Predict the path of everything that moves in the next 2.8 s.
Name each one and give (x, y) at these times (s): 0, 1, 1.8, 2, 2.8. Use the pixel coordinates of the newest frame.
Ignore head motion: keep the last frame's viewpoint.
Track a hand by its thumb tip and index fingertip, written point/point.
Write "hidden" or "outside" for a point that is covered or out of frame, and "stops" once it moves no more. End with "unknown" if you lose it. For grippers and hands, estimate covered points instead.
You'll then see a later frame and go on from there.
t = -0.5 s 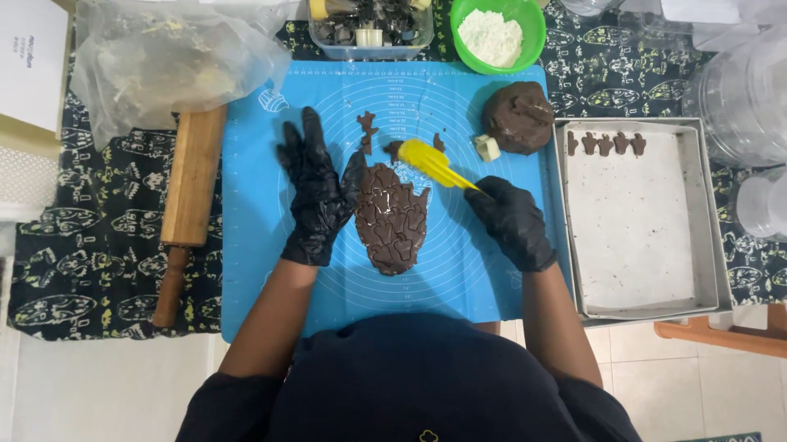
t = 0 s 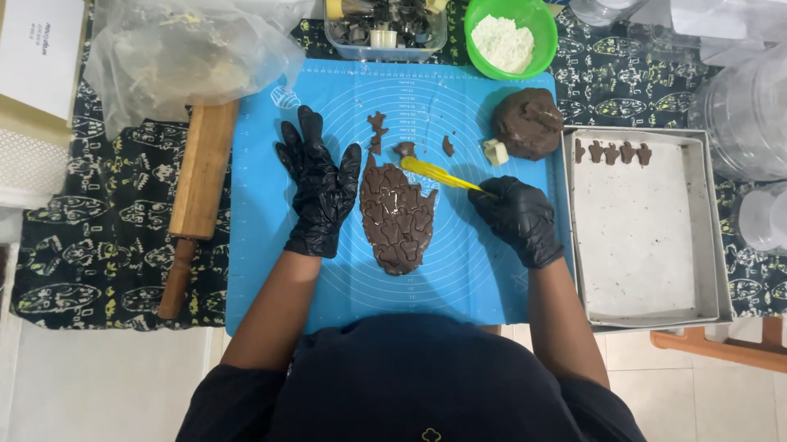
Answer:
yellow spatula: (437, 173) (427, 156) (418, 159) (423, 161) (412, 168)
small chocolate dough scrap: (403, 149) (411, 126) stops
left hand: (361, 150)/(315, 115) (358, 151)/(319, 118) (348, 160)/(305, 128) (357, 156)/(312, 121) (358, 152)/(309, 118)
right hand: (476, 190)/(483, 176) (465, 181)/(468, 171) (454, 173)/(468, 166) (461, 173)/(472, 165) (437, 165)/(452, 159)

